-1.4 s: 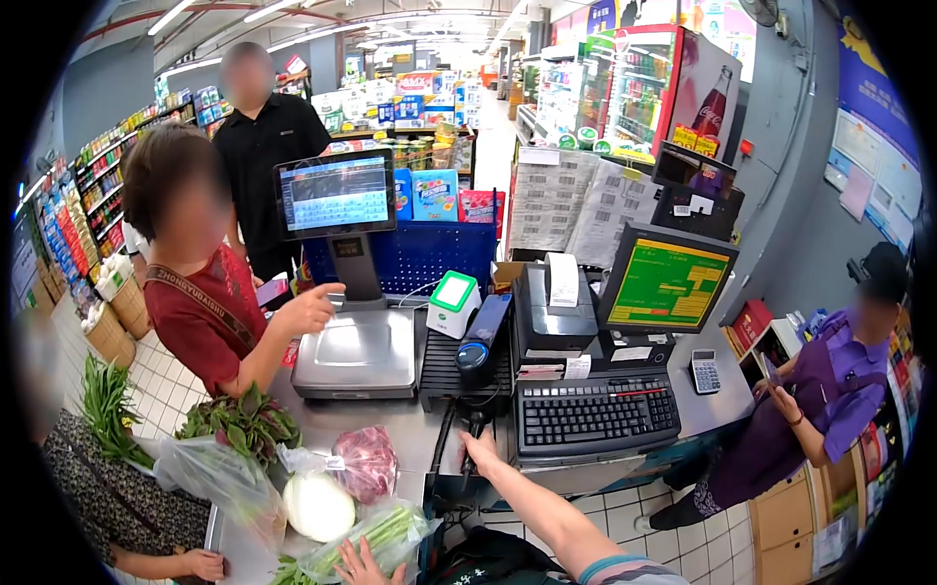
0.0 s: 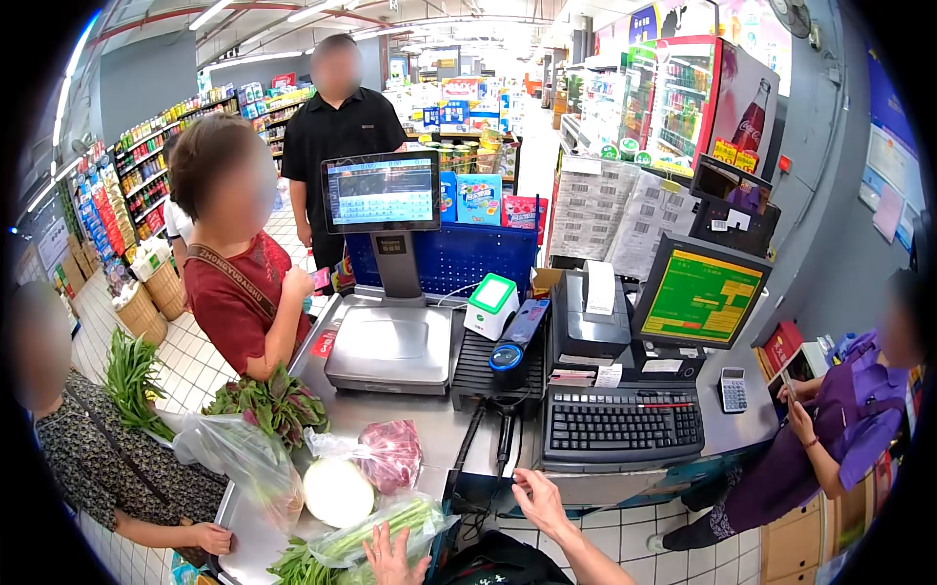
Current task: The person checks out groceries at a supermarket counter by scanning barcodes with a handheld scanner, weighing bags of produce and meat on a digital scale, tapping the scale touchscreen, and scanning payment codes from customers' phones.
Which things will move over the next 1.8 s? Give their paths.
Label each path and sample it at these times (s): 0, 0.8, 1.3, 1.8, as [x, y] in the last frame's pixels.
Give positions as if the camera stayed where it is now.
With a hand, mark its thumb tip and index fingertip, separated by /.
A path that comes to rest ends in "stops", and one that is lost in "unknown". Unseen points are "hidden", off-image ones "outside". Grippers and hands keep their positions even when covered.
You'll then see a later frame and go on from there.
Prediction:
left hand: [422, 561]/[399, 530] [467, 522]/[453, 491] [510, 365]/[502, 353] [533, 333]/[518, 329]
right hand: [515, 487]/[516, 471] [554, 415]/[560, 397] [532, 473]/[536, 458] [528, 480]/[529, 473]

